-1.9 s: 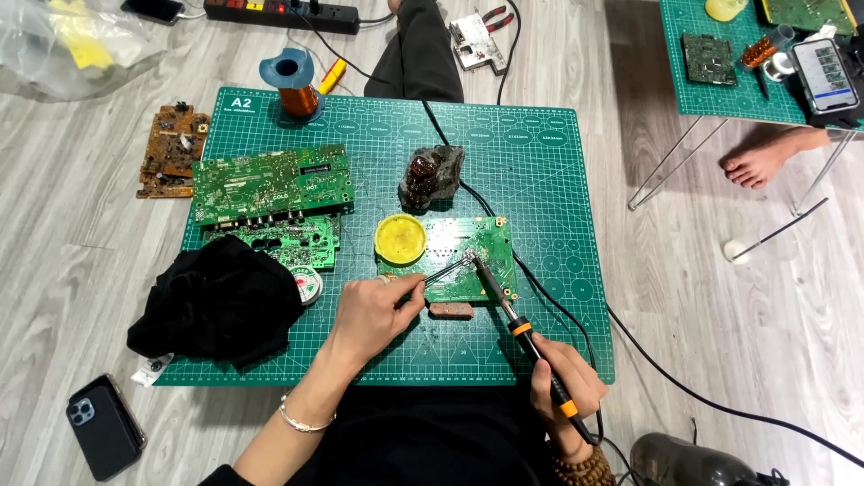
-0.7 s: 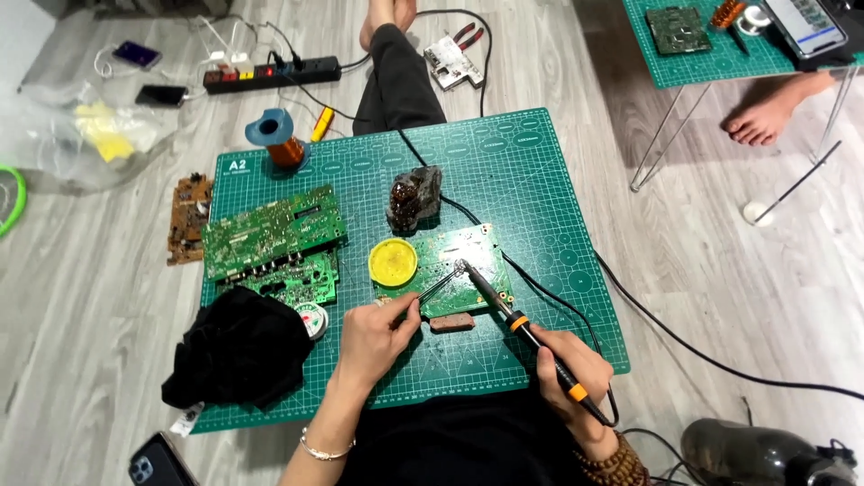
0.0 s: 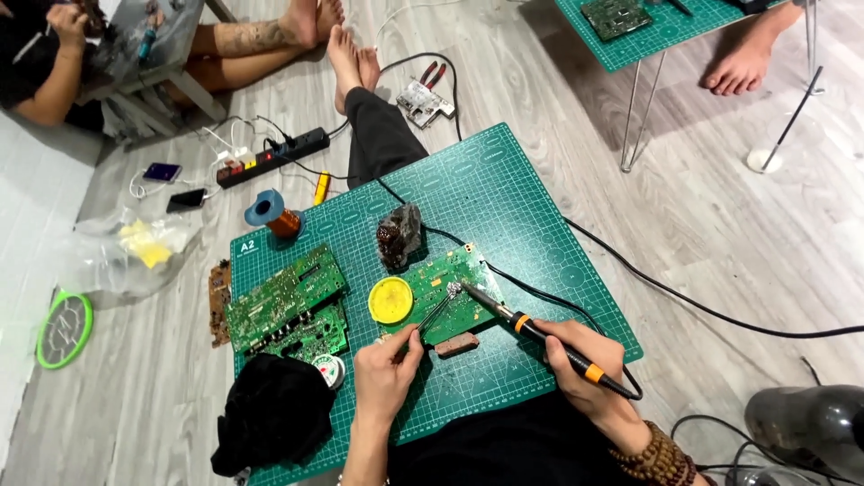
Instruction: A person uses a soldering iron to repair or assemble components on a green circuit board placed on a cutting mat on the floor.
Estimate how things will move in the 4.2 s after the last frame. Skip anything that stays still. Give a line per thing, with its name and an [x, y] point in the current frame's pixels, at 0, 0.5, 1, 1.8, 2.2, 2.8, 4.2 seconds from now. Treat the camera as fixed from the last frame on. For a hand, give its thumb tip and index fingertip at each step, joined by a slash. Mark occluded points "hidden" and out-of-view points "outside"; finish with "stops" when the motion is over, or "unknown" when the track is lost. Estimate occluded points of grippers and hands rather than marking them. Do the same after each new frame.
black and orange soldering iron: [532, 329] [528, 334] [527, 337] [529, 336] [503, 326] [526, 345] [533, 340]
right hand: [546, 338]/[536, 322] [540, 343]/[531, 328] [538, 347]/[528, 331] [543, 350]/[531, 335] [527, 337]/[518, 326] [540, 361]/[532, 343] [549, 348]/[537, 336]

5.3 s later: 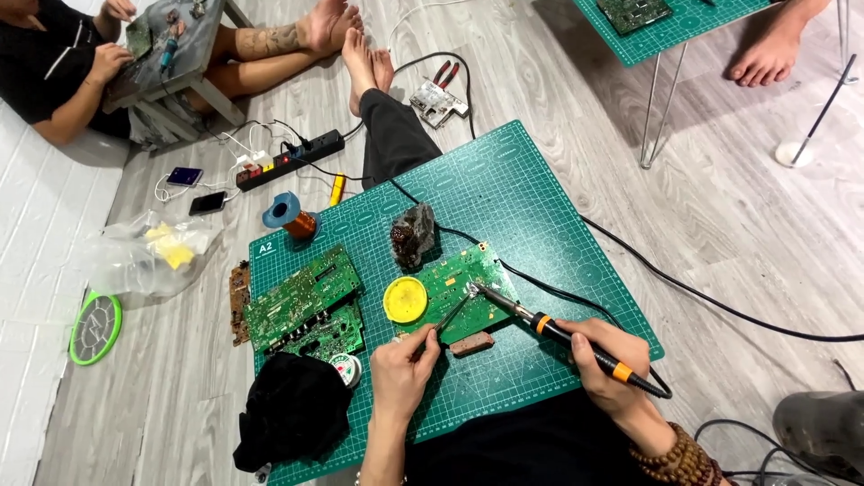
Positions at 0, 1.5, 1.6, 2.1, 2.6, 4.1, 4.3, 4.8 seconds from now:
black and orange soldering iron: [553, 329] [563, 338] [562, 337] [573, 326] stops
right hand: [572, 335]/[559, 325] [588, 342]/[570, 331] [586, 341]/[570, 329] [600, 332]/[583, 319] [603, 333]/[584, 319] [603, 323]/[586, 313] stops

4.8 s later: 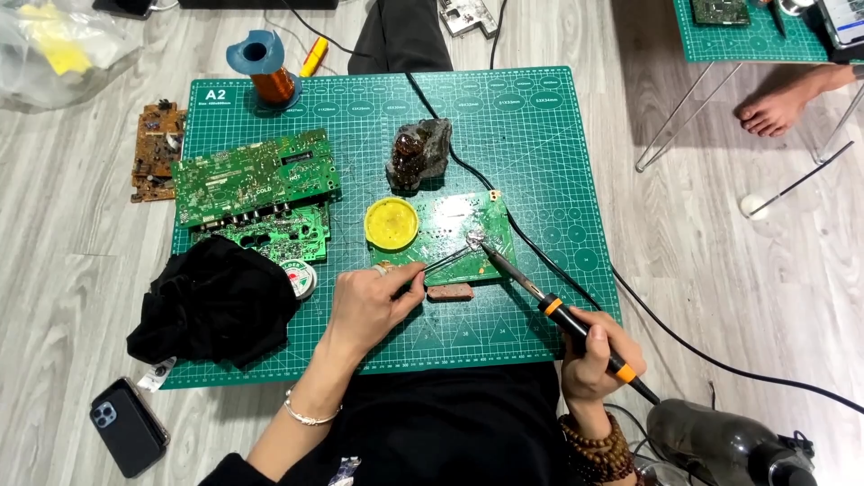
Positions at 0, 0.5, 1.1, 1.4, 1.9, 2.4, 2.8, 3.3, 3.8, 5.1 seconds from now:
black and orange soldering iron: [560, 315] [564, 310] [544, 316] [543, 316] [541, 317] [547, 314] [547, 315] [556, 315] [557, 319] [543, 313]
right hand: [596, 329]/[574, 308] [598, 324]/[573, 306] [566, 331]/[556, 313] [565, 330]/[556, 313] [563, 330]/[552, 313] [571, 328]/[561, 310] [572, 330]/[561, 313] [584, 325]/[567, 307] [589, 332]/[570, 313] [563, 329]/[556, 310]

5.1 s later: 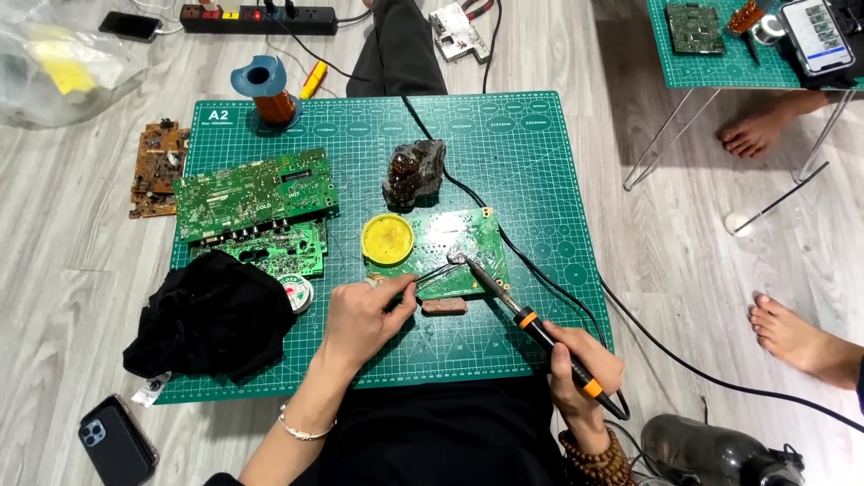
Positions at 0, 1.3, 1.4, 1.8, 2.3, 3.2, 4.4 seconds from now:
black and orange soldering iron: [536, 329] [541, 306] [544, 318] [544, 321] [559, 320] [532, 327] [526, 326]
left hand: [409, 286]/[412, 277] [416, 275]/[416, 256] [415, 280]/[415, 260] [413, 273]/[419, 255] [410, 279]/[417, 268] [413, 278]/[415, 274] [412, 280]/[414, 275]
right hand: [555, 344]/[548, 326] [569, 318]/[558, 307] [569, 334]/[557, 319] [568, 338]/[557, 322] [590, 326]/[572, 313] [546, 347]/[543, 326] [543, 343]/[538, 324]

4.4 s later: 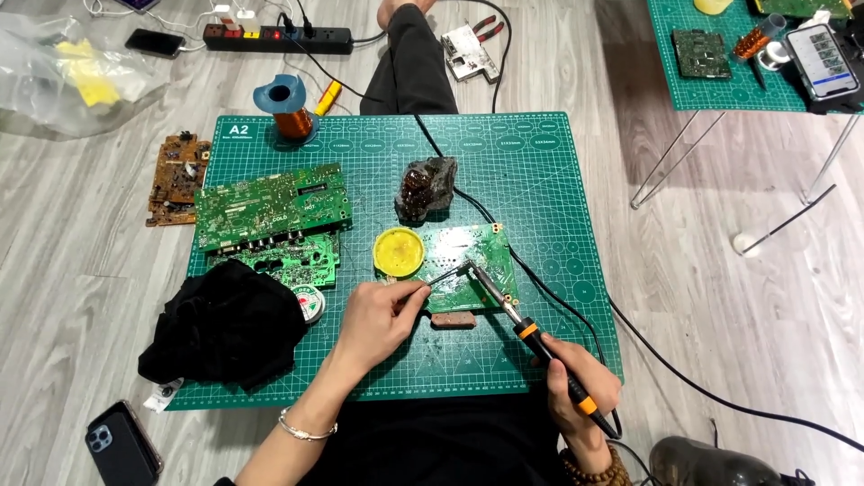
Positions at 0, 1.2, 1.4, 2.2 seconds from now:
black and orange soldering iron: [535, 340] [532, 341] [532, 342] [551, 333]
right hand: [551, 357]/[546, 339] [548, 357]/[544, 339] [548, 357]/[544, 340] [573, 347]/[562, 329]

